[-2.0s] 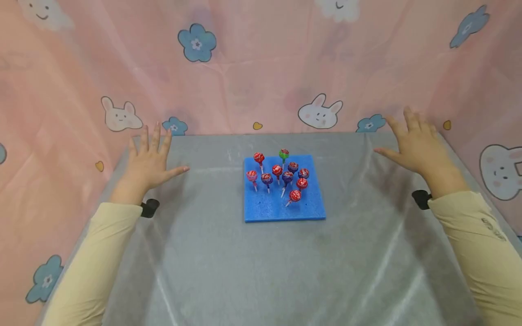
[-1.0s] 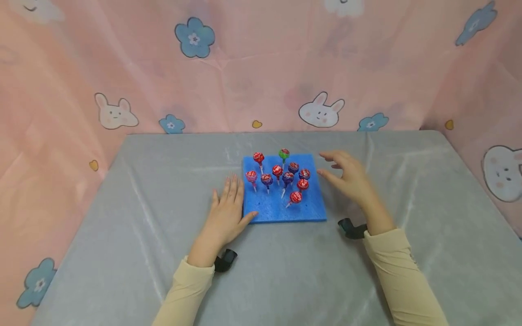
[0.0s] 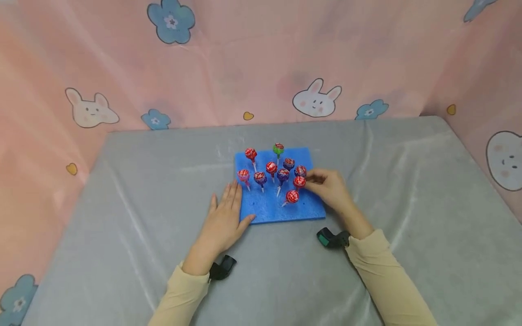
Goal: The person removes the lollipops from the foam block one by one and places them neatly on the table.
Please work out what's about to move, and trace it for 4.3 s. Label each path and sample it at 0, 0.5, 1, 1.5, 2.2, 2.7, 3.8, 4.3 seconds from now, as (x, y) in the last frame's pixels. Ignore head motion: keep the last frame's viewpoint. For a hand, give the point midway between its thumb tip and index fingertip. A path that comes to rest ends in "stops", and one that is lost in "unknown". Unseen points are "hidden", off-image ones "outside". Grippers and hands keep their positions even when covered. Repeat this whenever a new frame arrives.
purple lollipop: (301, 172) (304, 170) (313, 161) (333, 155) (329, 164) stops
right hand: (308, 181) (310, 180) (317, 172) (336, 167) (337, 171) (337, 173) (339, 175) (340, 178)

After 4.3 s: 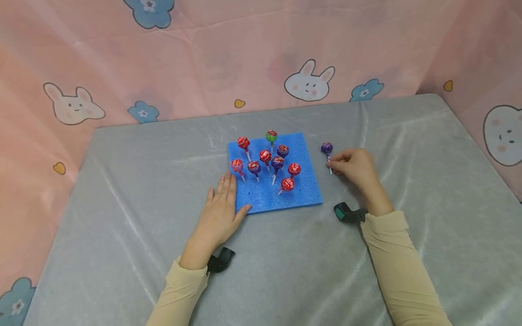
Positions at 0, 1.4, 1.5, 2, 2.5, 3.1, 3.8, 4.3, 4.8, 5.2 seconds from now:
red lollipop: (294, 170) (294, 170) (294, 170) (294, 170) (293, 171) (293, 171) (303, 162) (334, 150) (347, 146) (342, 146)
right hand: (336, 164) (314, 164) (311, 165) (306, 166) (304, 168) (301, 171) (312, 161) (341, 150) (353, 143) (349, 142)

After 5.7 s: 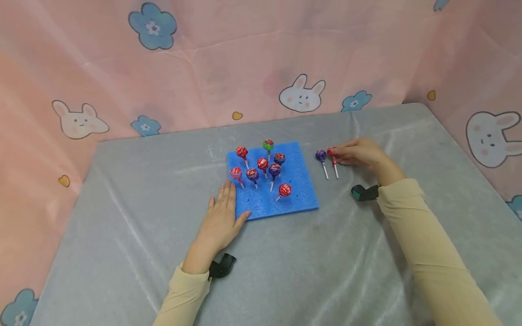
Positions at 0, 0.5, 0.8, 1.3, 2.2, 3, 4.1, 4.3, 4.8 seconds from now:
right hand: (339, 151) (337, 152) (337, 152) (338, 154) (345, 149) (312, 167) (290, 193) stops

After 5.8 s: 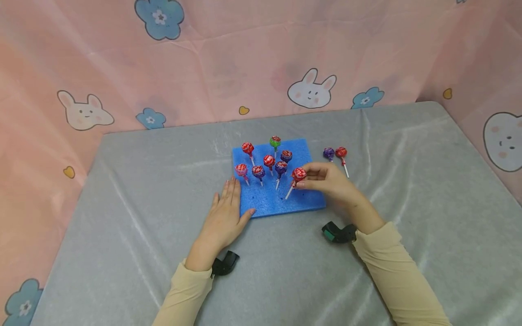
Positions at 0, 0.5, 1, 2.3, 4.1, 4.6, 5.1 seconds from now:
red lollipop: (298, 177) (304, 173) (315, 166) (368, 149) (354, 156) stops
right hand: (303, 181) (311, 177) (321, 171) (370, 152) (363, 158) (366, 159) (369, 151)

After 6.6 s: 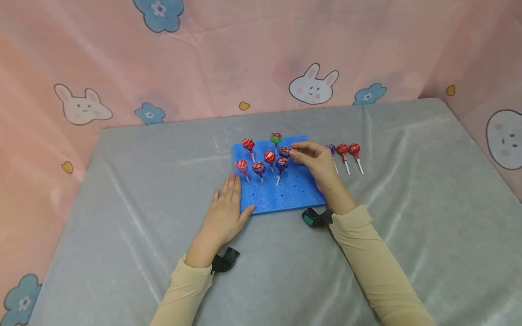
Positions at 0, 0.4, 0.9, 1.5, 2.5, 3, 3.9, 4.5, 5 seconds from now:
purple lollipop: (285, 153) (286, 153) (287, 152) (288, 152) (302, 144) (347, 129) (376, 144) (372, 145) (367, 149)
right hand: (299, 149) (296, 152) (296, 153) (298, 152) (314, 142) (358, 129) (382, 139) (377, 142) (373, 147)

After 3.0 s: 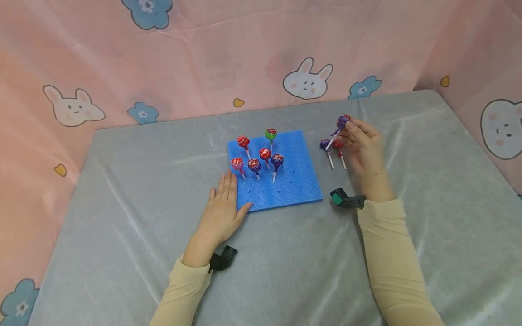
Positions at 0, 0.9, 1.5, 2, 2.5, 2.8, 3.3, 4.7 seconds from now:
purple lollipop: (342, 124) (371, 138) (367, 139) (362, 143) stops
right hand: (352, 123) (377, 133) (373, 136) (368, 141) (370, 143) (372, 142) (365, 135) (293, 158)

